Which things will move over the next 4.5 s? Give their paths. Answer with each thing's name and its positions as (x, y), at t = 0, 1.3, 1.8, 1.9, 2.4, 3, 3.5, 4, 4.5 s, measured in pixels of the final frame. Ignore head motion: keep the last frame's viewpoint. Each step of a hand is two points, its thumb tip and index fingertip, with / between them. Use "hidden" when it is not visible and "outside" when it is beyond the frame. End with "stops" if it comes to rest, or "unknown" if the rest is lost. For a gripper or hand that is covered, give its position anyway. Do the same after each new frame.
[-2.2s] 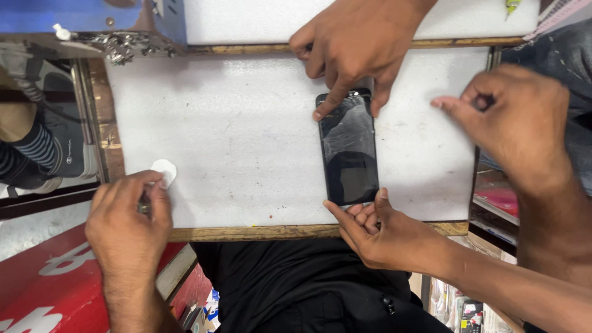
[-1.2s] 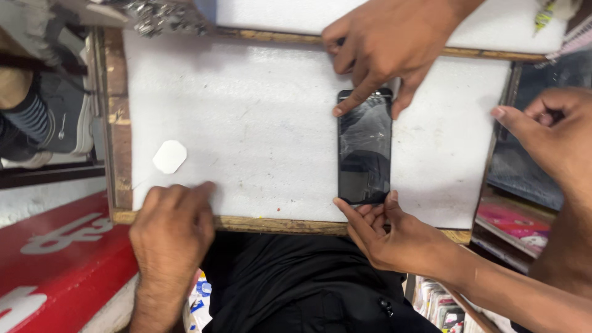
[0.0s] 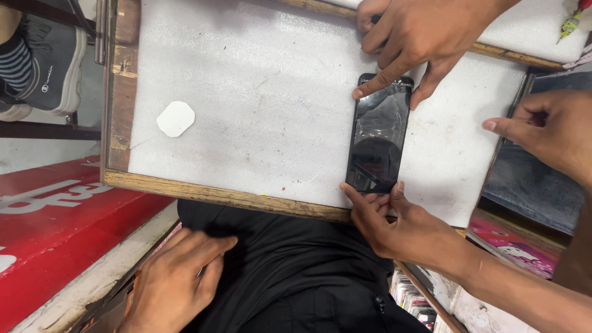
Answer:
small brass-colored metal wire handle: hidden (91, 131) (49, 88) (29, 91) (94, 104) (51, 65) (128, 75) (152, 78) (163, 86)
small dark gray wire handle: hidden hidden hidden hidden hidden (441, 185) (460, 237) (504, 209) (528, 116)
left hand: (217, 255)/(230, 240) (106, 109)/(100, 111) (64, 82)/(57, 81) (47, 81)/(45, 80) (110, 83)/(103, 89) (81, 62)/(74, 61) (151, 61)/(143, 66) (174, 62)/(166, 68) (187, 66)/(178, 74)
right hand: (396, 187)/(397, 194) (402, 186)/(395, 192) (400, 185)/(395, 191) (401, 189)/(394, 193) (381, 207)/(377, 192) (385, 201)/(381, 196) (384, 198)/(372, 193) (389, 189)/(375, 186) (389, 189)/(367, 189)

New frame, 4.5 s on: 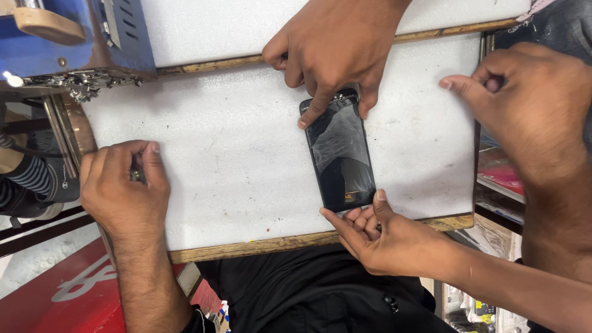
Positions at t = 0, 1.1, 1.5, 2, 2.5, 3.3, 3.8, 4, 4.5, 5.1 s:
small brass-colored metal wire handle: (135, 174) (146, 240) (119, 258) (168, 196) (123, 239) (243, 292) (193, 283) (172, 279) (118, 268) (102, 277)
small dark gray wire handle: (494, 84) (516, 146) (480, 141) (490, 136) (500, 131) hidden hidden hidden (453, 115) (456, 150)
left hand: (150, 147)/(144, 157) (167, 216)/(156, 225) (142, 235)/(130, 246) (187, 176)/(174, 185) (143, 216)/(134, 224) (264, 283)/(269, 267) (279, 328)/(290, 311) outside/(295, 321) (120, 249)/(126, 238) (105, 261)/(113, 244)
right hand: (374, 197)/(353, 203) (373, 197)/(359, 203) (373, 195)/(365, 204) (371, 192)/(363, 203) (368, 191)/(366, 200) (383, 190)/(388, 199) (380, 192)/(385, 200) (377, 186)/(378, 194) (378, 199)/(383, 202) (377, 197)/(376, 198)

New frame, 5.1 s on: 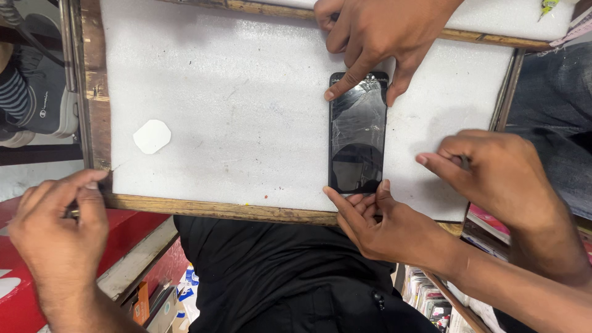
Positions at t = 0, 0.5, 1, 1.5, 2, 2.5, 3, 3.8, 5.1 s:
small brass-colored metal wire handle: (72, 214) (52, 122) (51, 121) (123, 103) (129, 112) (130, 136) hidden hidden (59, 161)
small dark gray wire handle: (462, 162) (458, 179) (431, 194) (449, 185) (469, 175) (490, 164) (539, 122) (508, 139) (424, 167)
left hand: (79, 198)/(93, 182) (61, 108)/(67, 98) (61, 109)/(65, 101) (139, 85)/(143, 80) (150, 89)/(153, 87) (144, 114)/(153, 104) (195, 171)/(203, 158) (206, 258)/(223, 234) (71, 138)/(83, 131)
right hand: (376, 194)/(376, 194) (371, 193)/(368, 193) (377, 191)/(363, 195) (367, 198)/(362, 193) (373, 182)/(358, 189) (376, 180)/(358, 187) (377, 177)/(362, 187) (372, 185)/(369, 191) (360, 190)/(348, 182)

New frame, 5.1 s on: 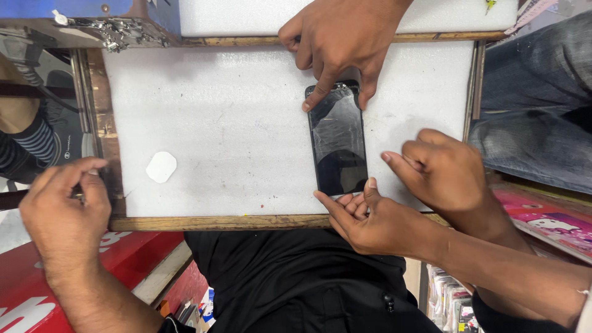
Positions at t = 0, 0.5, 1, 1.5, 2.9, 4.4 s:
small brass-colored metal wire handle: (79, 196) (143, 180) (147, 174) hidden hidden hidden
left hand: (87, 174)/(98, 166) (152, 157)/(160, 151) (158, 153)/(167, 146) (206, 206)/(212, 189) (256, 289)/(267, 269) (100, 177)/(100, 175)
right hand: (359, 194)/(347, 187) (365, 180)/(348, 188) (363, 182)/(350, 187) (358, 197)/(345, 192) (369, 200)/(374, 193) (366, 190)/(359, 182)

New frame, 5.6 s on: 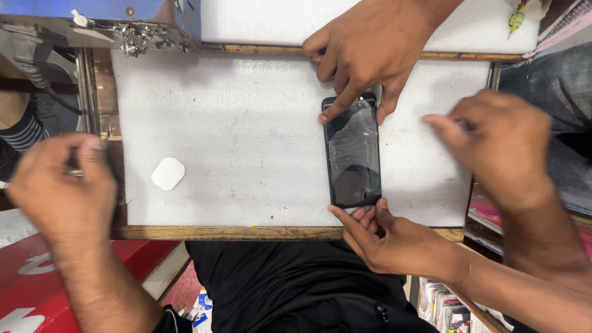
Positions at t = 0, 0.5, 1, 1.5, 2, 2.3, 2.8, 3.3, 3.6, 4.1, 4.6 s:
small brass-colored metal wire handle: (74, 172) (69, 163) (40, 160) (105, 143) (131, 131) (136, 135) (138, 141) (140, 164) (132, 199) (119, 253) hidden
small dark gray wire handle: hidden hidden hidden hidden hidden hidden hidden (464, 136) (514, 117) (450, 174) (538, 190)
left hand: (85, 154)/(82, 153) (85, 148)/(81, 148) (63, 146)/(60, 148) (121, 125)/(119, 123) (158, 108)/(151, 114) (162, 110)/(154, 115) (164, 119)/(157, 122) (167, 140)/(156, 144) (196, 181)/(187, 179) (151, 233)/(140, 235) (208, 191)/(196, 195)
right hand: (379, 200)/(380, 203) (370, 206)/(370, 203) (367, 208)/(368, 204) (365, 207)/(361, 206) (366, 211)/(364, 205) (364, 209)/(361, 203) (367, 206)/(367, 203) (370, 203)/(369, 205) (367, 207)/(366, 206) (365, 207)/(365, 206) (370, 211)/(367, 207)

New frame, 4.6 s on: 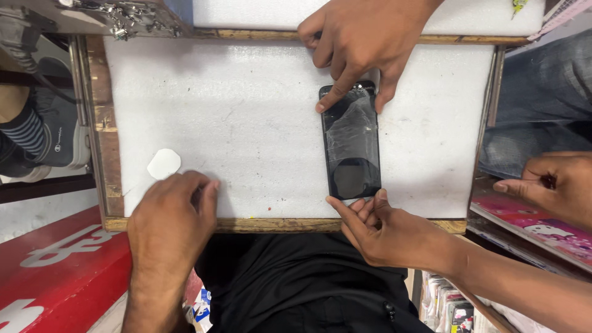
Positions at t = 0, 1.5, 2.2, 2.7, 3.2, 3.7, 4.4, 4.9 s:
small brass-colored metal wire handle: hidden (156, 140) (159, 187) hidden hidden hidden (91, 217) (79, 154)
left hand: (212, 187)/(199, 190) (178, 123)/(161, 132) (179, 166)/(168, 165) (220, 237)/(231, 215) (222, 303)/(240, 287) (219, 319)/(234, 310) (96, 194)/(96, 189) (92, 138)/(85, 138)
right hand: (374, 204)/(372, 201) (371, 193)/(372, 198) (370, 202)/(367, 202) (380, 195)/(377, 198) (380, 193)/(381, 198) (381, 196)/(383, 198) (377, 193)/(383, 194) (381, 189)/(381, 193)

